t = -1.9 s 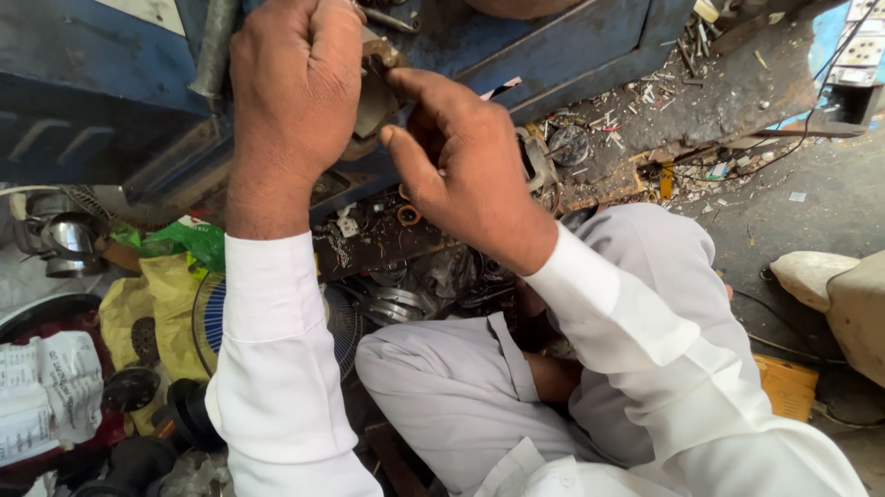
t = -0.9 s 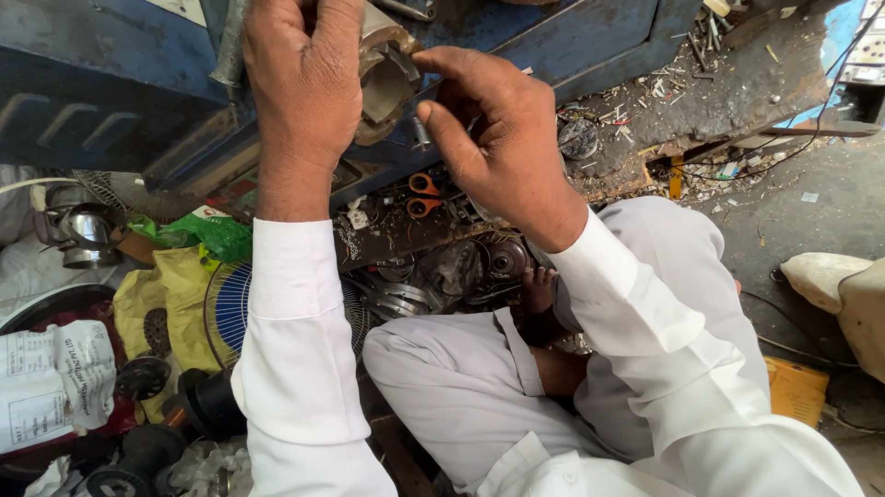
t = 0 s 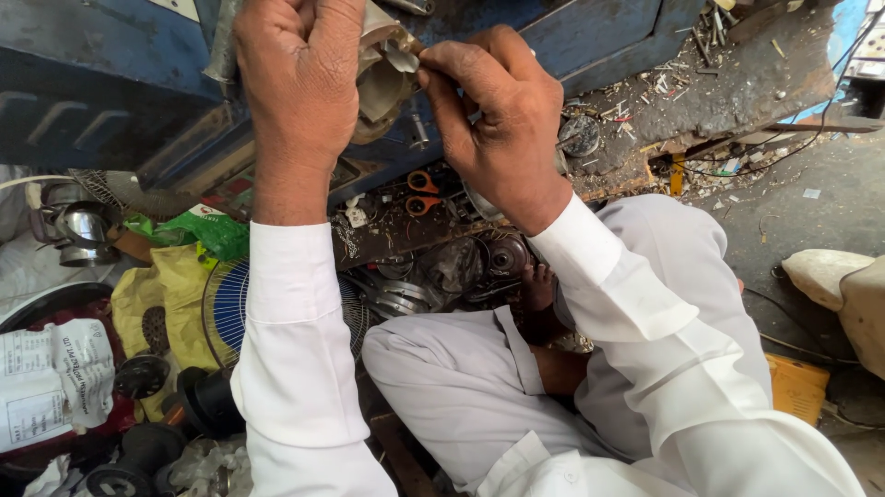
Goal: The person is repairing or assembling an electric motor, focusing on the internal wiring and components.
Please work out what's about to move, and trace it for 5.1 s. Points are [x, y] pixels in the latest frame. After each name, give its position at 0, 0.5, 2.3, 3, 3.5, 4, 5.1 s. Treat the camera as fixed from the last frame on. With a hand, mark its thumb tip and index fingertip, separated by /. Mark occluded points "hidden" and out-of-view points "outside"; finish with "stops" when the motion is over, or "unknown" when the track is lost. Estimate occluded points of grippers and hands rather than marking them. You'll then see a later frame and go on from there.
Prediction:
orange-handled scissors: [426, 195] [426, 195] [426, 195] [408, 231] [395, 259] [549, 155] [446, 131]
grey metal stator core: [380, 75] [364, 79] hidden [356, 107] [356, 107] [356, 107] [371, 94]
left hand: outside/[350, 52] outside/[333, 59] unknown
right hand: [421, 69]/[426, 56] [401, 69]/[425, 63] [555, 155]/[558, 130] [539, 146]/[541, 133] [433, 260]/[432, 218] [541, 167]/[544, 128] [447, 145]/[446, 110]

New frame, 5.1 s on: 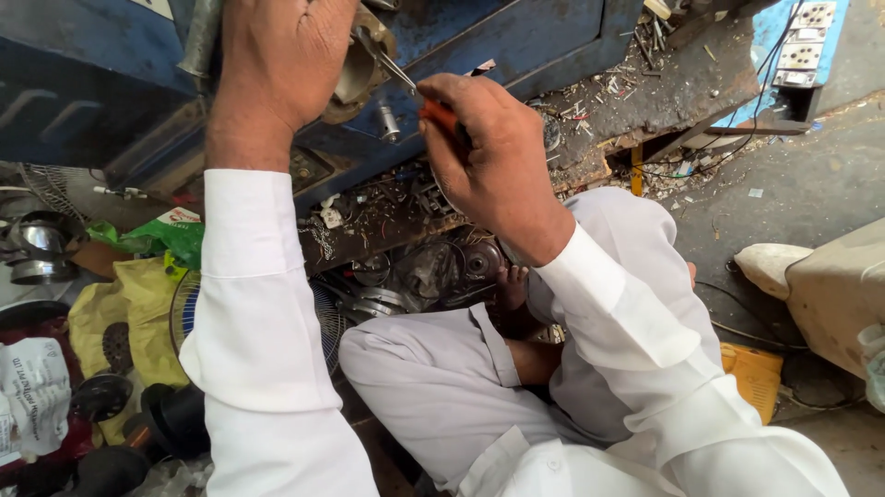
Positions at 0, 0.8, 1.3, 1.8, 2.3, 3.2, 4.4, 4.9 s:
orange-handled scissors: [426, 99] [412, 68] [393, 73] [536, 140] [558, 119] [461, 113] [381, 71] [396, 86]
grey metal stator core: [354, 66] [352, 66] [358, 62] [360, 52] [346, 33] [357, 48] [363, 40] [349, 21]
left hand: outside/[331, 20] outside outside outside [380, 64]/outside [328, 57]/outside [337, 45]/outside [330, 36]/outside
right hand: [427, 119]/[426, 82] [420, 80]/[411, 62] [429, 106]/[428, 85] [529, 148]/[533, 131] [549, 128]/[556, 109] [453, 134]/[461, 98] [432, 121]/[405, 75] [437, 125]/[432, 100]

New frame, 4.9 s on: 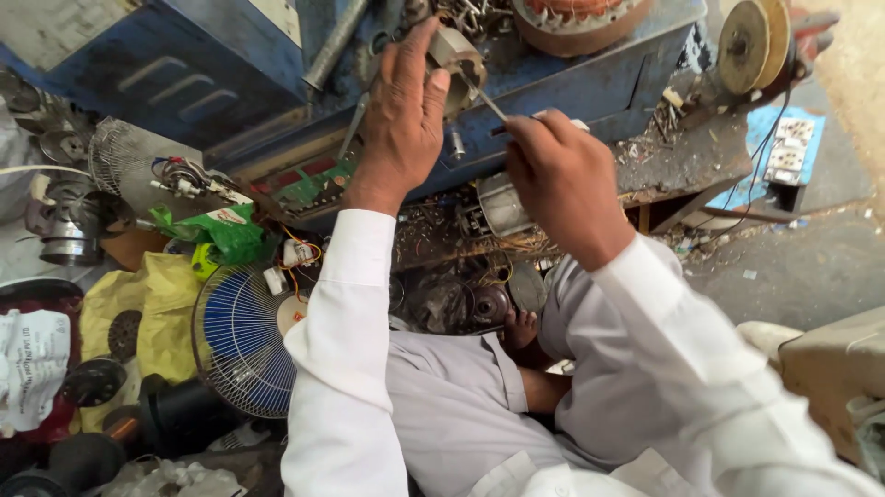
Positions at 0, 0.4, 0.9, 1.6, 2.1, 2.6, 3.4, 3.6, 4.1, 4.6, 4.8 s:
orange-handled scissors: [496, 110] [496, 255] [434, 291] [461, 297] [435, 291] [438, 297] [445, 325] [447, 327] [454, 324] [453, 325] [461, 334]
grey metal stator core: [455, 66] [440, 90] stops
small metal screw: hidden hidden hidden hidden hidden hidden [456, 302] [459, 307] [468, 306] [476, 294] [479, 289]
left hand: [439, 75]/[429, 21] [428, 108]/[392, 53] [434, 291]/[446, 283] [466, 299]/[471, 292] [436, 282]/[441, 277] [452, 283]/[453, 289] [457, 308]/[458, 306] [459, 309]/[458, 306] [463, 308]/[466, 308] [460, 303]/[464, 300] [464, 303]/[467, 298]
right hand: [508, 151]/[510, 130] [497, 268]/[497, 245] [470, 331]/[456, 285] [469, 311]/[468, 285] [616, 166]/[611, 155] [570, 206]/[571, 201] [463, 306]/[461, 305] [465, 307]/[462, 305] [476, 309]/[469, 299] [470, 310]/[464, 299] [475, 306]/[469, 289]

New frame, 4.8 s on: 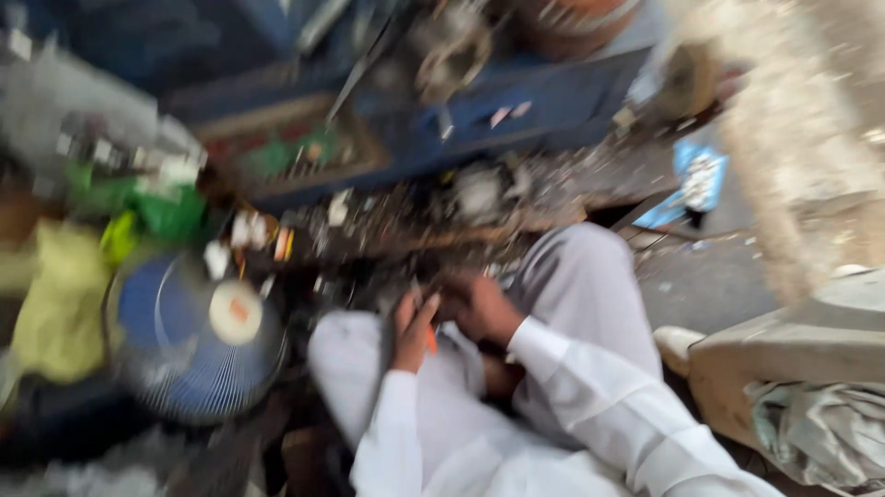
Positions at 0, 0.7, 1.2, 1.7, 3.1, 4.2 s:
orange-handled scissors: [427, 329] hidden hidden [408, 218] stops
blue-handled screwdriver: hidden hidden hidden [357, 270] [445, 424] [430, 400]
small metal screw: [450, 282] [462, 265] [467, 261] [470, 250] [496, 319] [477, 314]
left hand: [429, 298]/[432, 294] [426, 198]/[432, 182] [420, 205]/[432, 186] [371, 269]/[356, 260] [455, 435]/[410, 423] [435, 408]/[398, 400]
right hand: [447, 299]/[441, 282] [465, 270]/[463, 269] [474, 259]/[466, 255] [477, 252]/[472, 249] [508, 317]/[503, 304] [488, 315]/[483, 308]

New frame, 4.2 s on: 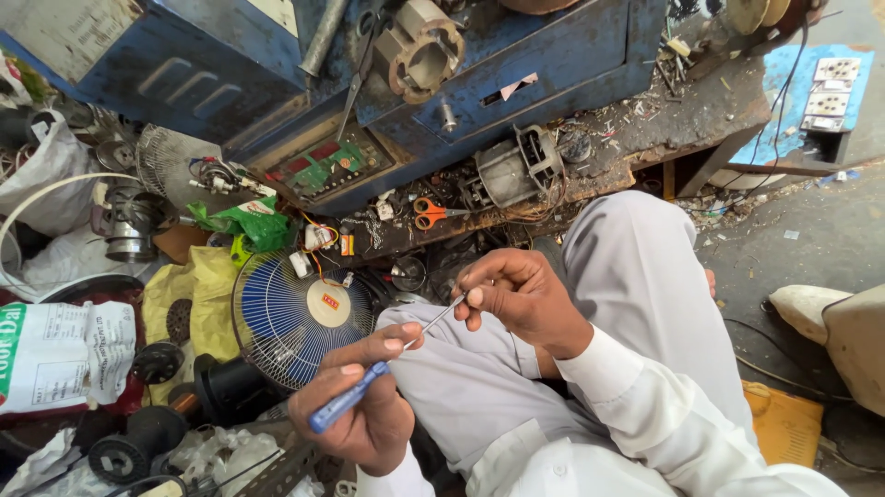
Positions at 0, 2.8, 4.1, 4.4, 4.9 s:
blue-handled screwdriver: [378, 370] [400, 308] [434, 287] [438, 285] [439, 295]
small metal screw: [465, 294] [441, 287] hidden [467, 249] [474, 253]
left hand: [381, 377]/[349, 369] [389, 322]/[383, 316] [442, 282]/[437, 281] [446, 297]/[451, 272] [427, 327]/[428, 287]
right hand: [475, 295]/[471, 288] [449, 288]/[442, 282] [454, 289]/[441, 270] [479, 251]/[464, 240] [482, 253]/[468, 252]

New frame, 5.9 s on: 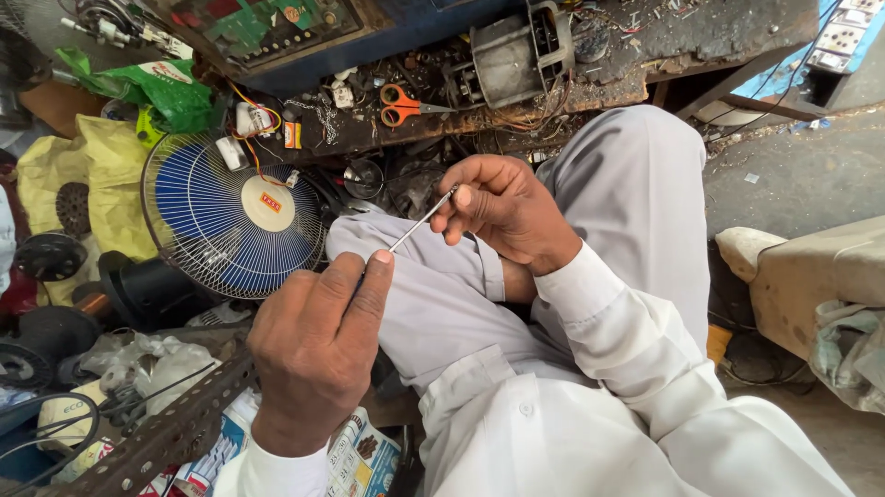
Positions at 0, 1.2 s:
blue-handled screwdriver: [393, 250] [208, 311]
left hand: [368, 282]/[378, 250] [237, 293]/[210, 283]
right hand: [463, 191]/[449, 189] [493, 150]/[484, 131]

